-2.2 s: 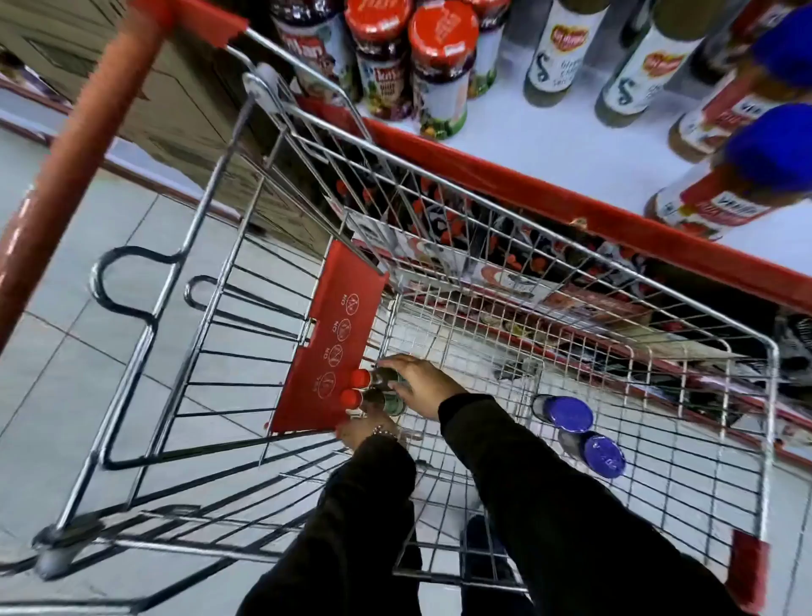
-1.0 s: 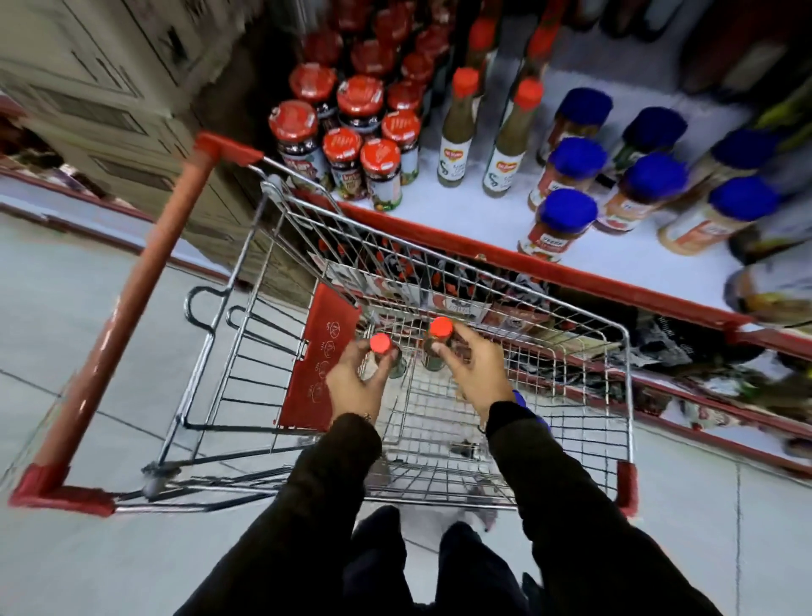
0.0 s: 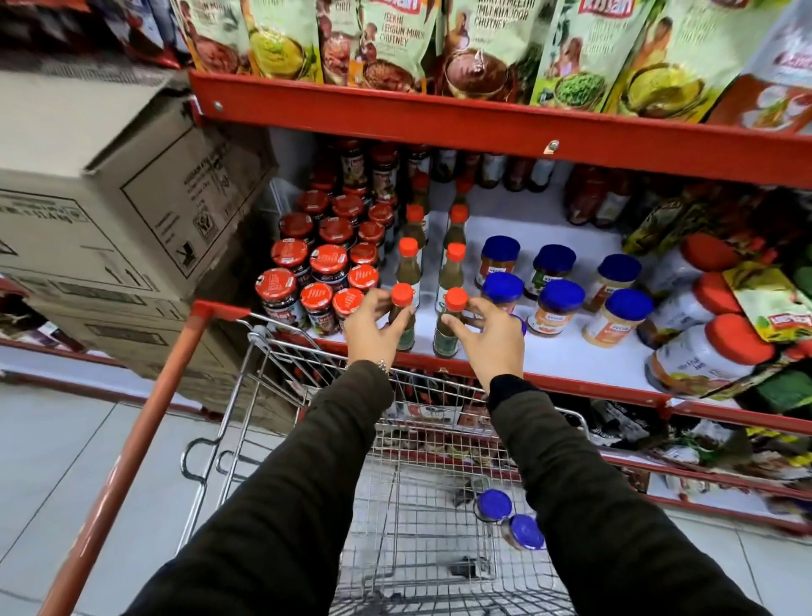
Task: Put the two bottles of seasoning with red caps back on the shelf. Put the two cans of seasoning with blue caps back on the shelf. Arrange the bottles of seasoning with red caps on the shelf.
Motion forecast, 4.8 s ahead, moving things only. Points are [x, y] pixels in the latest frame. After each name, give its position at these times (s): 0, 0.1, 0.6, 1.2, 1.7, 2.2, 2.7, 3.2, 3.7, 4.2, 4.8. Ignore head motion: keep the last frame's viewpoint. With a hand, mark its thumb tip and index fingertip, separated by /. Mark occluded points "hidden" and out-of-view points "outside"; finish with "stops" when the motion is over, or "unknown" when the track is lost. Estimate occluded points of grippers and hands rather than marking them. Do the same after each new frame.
dark-labelled jar with blue lid: [491, 505] [491, 505] [491, 505] [491, 505] [494, 507] [497, 494] [537, 438] [588, 344] [571, 347] [564, 343] [564, 343]
orange-labelled jar with blue lid: [523, 532] [523, 532] [523, 532] [523, 532] [523, 530] [543, 515] [615, 455] [649, 357] [634, 357] stops
left hand: [414, 309]/[400, 302] [414, 309]/[400, 303] [417, 340]/[394, 313] [472, 497]/[452, 457] [493, 525]/[485, 492] [508, 515]/[488, 489] [548, 459]/[522, 428] [601, 365]/[572, 333] [585, 362]/[554, 333] [531, 356]/[505, 319] [407, 316]/[399, 289]
right hand: [444, 317]/[457, 306] [445, 319]/[457, 307] [452, 345]/[468, 318] [519, 516]/[532, 477] [525, 551]/[525, 518] [537, 542]/[544, 502] [603, 473]/[624, 440] [639, 368]/[661, 344] [638, 375]/[654, 340] [563, 348]/[588, 304] [443, 317]/[457, 304]

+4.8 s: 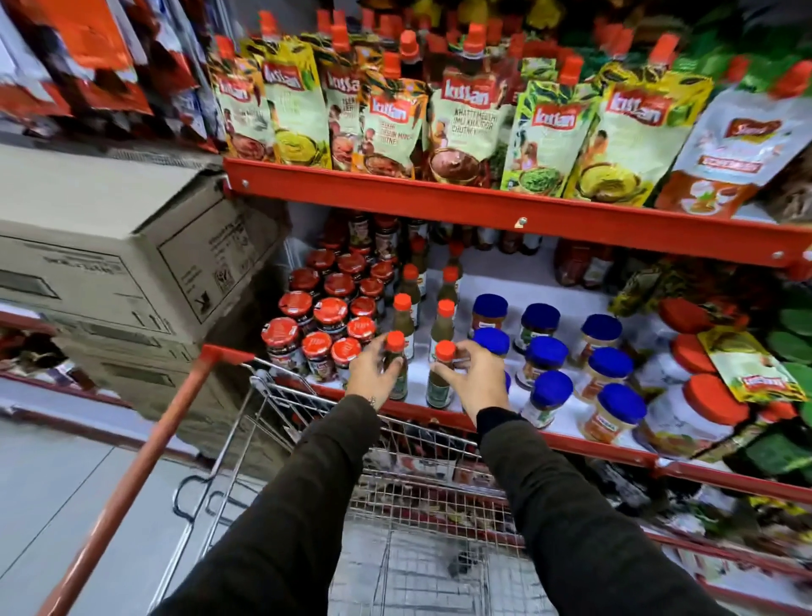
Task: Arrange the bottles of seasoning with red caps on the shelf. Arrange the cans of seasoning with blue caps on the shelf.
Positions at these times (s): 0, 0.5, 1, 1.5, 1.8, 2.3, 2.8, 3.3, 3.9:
left hand: [398, 365]/[392, 339] [407, 357]/[389, 349] [397, 361]/[388, 348] [395, 366]/[389, 342] [401, 365]/[390, 352] [397, 364]/[393, 346] [399, 366]/[394, 345] [454, 391]/[437, 364] [552, 390]/[555, 388]
right hand: [431, 367]/[445, 355] [439, 373]/[435, 352] [434, 370]/[440, 351] [433, 367]/[443, 351] [440, 371]/[442, 351] [438, 374]/[443, 353] [440, 376]/[447, 353] [534, 375]/[543, 361] [598, 383]/[559, 379]

